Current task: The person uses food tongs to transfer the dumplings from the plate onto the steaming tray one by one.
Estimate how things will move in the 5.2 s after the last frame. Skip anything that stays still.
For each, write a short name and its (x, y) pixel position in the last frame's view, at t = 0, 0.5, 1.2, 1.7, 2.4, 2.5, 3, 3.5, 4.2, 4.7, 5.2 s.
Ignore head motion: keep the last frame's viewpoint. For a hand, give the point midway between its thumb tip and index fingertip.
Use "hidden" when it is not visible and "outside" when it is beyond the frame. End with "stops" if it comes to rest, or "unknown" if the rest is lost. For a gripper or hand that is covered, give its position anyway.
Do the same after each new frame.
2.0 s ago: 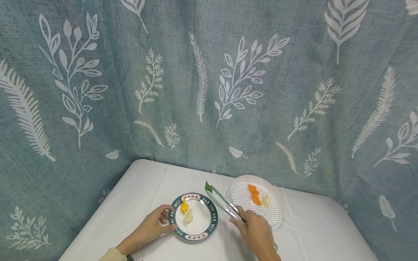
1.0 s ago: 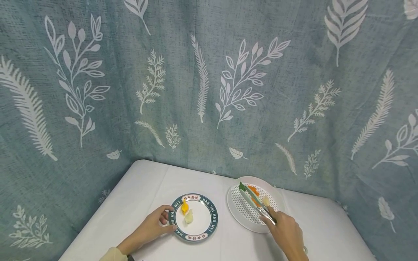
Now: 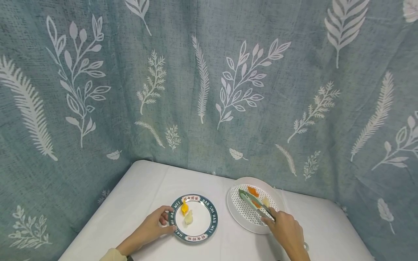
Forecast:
metal tongs with green tips: (261, 207) (259, 209) (238, 218) (218, 226) (213, 234) (213, 233) (214, 233) (212, 233) stops
right hand: (268, 211) (264, 210) (244, 218) (227, 228) (223, 235) (224, 235) (226, 236) (223, 236) (223, 238) (222, 238) (219, 234)

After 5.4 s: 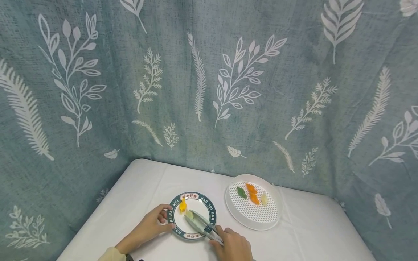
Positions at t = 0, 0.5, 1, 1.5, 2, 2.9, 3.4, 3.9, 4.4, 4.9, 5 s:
metal tongs with green tips: (208, 229) (210, 227) (217, 223) (228, 216) (240, 214) (258, 215) (265, 216) (265, 215) (265, 215) (268, 212) (266, 211)
pale white dumpling: (189, 215) (191, 212) (197, 206) (209, 197) (219, 193) (239, 194) (247, 196) (248, 200) (248, 201) (247, 205) (247, 205)
right hand: (217, 231) (219, 230) (225, 224) (235, 217) (246, 215) (265, 217) (272, 217) (272, 218) (272, 218) (274, 214) (273, 213)

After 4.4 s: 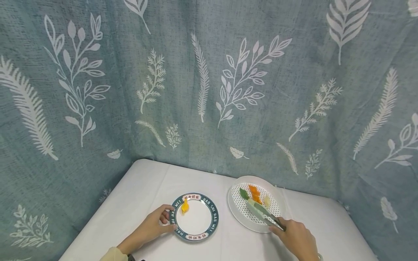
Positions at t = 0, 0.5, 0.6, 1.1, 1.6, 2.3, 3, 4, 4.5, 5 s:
metal tongs with green tips: (268, 217) (271, 214) (269, 213) (254, 215) (230, 220) (208, 226) (212, 224) (205, 219) (205, 219) (211, 218)
yellow dumpling: (185, 207) (185, 207) (185, 207) (185, 207) (185, 207) (185, 207) (185, 207) (186, 206) (186, 205) (192, 201)
right hand: (275, 220) (277, 216) (276, 216) (260, 216) (238, 222) (217, 227) (222, 225) (213, 220) (212, 219) (219, 217)

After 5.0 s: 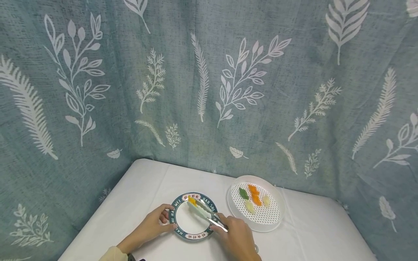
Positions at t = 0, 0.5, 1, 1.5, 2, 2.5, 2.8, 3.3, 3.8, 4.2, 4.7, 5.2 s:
metal tongs with green tips: (211, 217) (226, 213) (238, 213) (254, 217) (268, 222) (268, 221) (265, 220) (261, 217) stops
yellow dumpling: (192, 201) (207, 195) (219, 195) (233, 197) (249, 201) (249, 203) (246, 203) (243, 202) (242, 203) (242, 204) (241, 207) (241, 207)
right hand: (218, 216) (234, 213) (245, 215) (259, 219) (275, 224) (275, 224) (272, 222) (269, 219) (269, 219) (269, 218) (269, 216) (268, 215)

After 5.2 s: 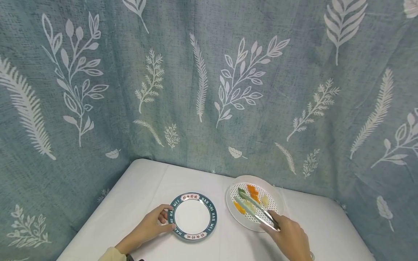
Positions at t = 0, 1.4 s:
metal tongs with green tips: (260, 213) (231, 238)
right hand: (266, 215) (239, 239)

